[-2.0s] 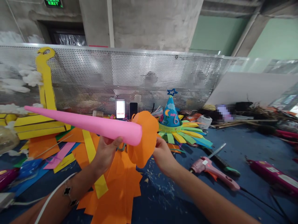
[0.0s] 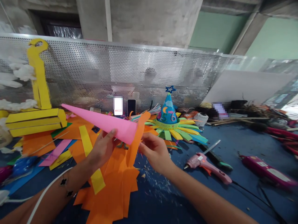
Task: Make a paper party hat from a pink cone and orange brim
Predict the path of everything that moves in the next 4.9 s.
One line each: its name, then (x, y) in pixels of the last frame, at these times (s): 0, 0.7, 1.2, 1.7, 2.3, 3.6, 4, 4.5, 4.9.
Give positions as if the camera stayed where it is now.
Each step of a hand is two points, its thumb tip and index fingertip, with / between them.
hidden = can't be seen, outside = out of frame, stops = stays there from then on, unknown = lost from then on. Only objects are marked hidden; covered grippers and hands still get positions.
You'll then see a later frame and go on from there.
left hand: (116, 128)/(115, 123) (106, 122)/(114, 120) (108, 125)/(117, 122) (111, 126)/(113, 128) (109, 129)/(111, 121) (108, 125)/(115, 120) (109, 126)/(118, 123) (114, 128)/(119, 127) (108, 126)/(117, 124)
right hand: (134, 143)/(135, 141) (139, 140)/(142, 151) (130, 150)/(133, 151) (132, 144)/(133, 147) (138, 141)/(144, 151) (134, 144)/(135, 146) (133, 143)/(136, 150) (135, 147)/(139, 152) (137, 146)/(140, 151)

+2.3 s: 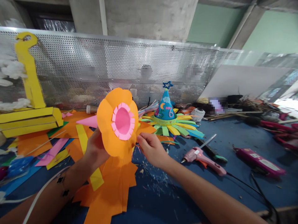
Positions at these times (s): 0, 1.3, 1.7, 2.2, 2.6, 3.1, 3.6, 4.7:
left hand: (106, 126)/(108, 118) (104, 122)/(112, 117) (106, 124)/(115, 121) (110, 125)/(116, 124) (104, 124)/(114, 121) (106, 122)/(116, 120) (110, 124)/(114, 125) (110, 124)/(116, 123)
right hand: (136, 138)/(142, 147) (132, 141)/(133, 142) (130, 139)/(134, 146) (133, 143)/(137, 148) (135, 143)/(138, 148) (130, 146)/(130, 139) (131, 148)/(131, 148) (130, 147)/(128, 148)

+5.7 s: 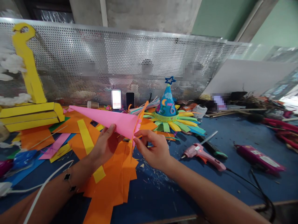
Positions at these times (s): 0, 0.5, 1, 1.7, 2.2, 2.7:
left hand: (115, 123)/(119, 121) (118, 126)/(119, 123) (116, 123)/(122, 125) (115, 124)/(113, 120) (115, 125)/(110, 115) (117, 126)/(112, 116)
right hand: (135, 138)/(134, 137) (140, 144)/(141, 146) (145, 139)/(148, 146) (136, 137)/(136, 138) (136, 136)/(136, 137) (135, 139)/(138, 141)

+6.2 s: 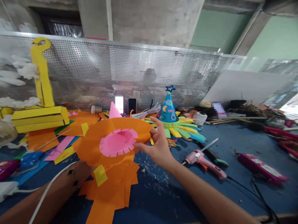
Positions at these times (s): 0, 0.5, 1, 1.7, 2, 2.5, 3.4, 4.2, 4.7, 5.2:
pink paper cone hat with orange brim: (116, 137) (120, 136) (115, 122) (127, 131) (128, 132) (131, 129) stops
right hand: (136, 142)/(149, 118) (138, 138)/(144, 123) (146, 132)/(149, 120) (140, 138)/(139, 126) (138, 137)/(141, 119) (130, 144)/(132, 128) (133, 139)/(136, 125) stops

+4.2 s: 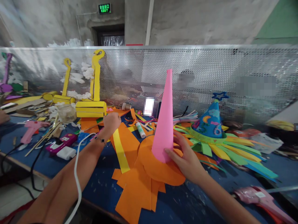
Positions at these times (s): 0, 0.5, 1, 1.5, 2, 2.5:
left hand: (120, 116)/(117, 118) (118, 115)/(117, 118) (118, 113)/(118, 117) (120, 116)/(119, 118) (122, 120)/(126, 118) (120, 121)/(124, 117)

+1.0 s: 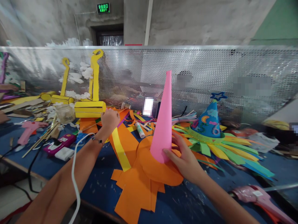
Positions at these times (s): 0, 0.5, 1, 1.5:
left hand: (117, 113)/(117, 117) (119, 116)/(118, 118) (121, 120)/(125, 118) (119, 121)/(123, 117)

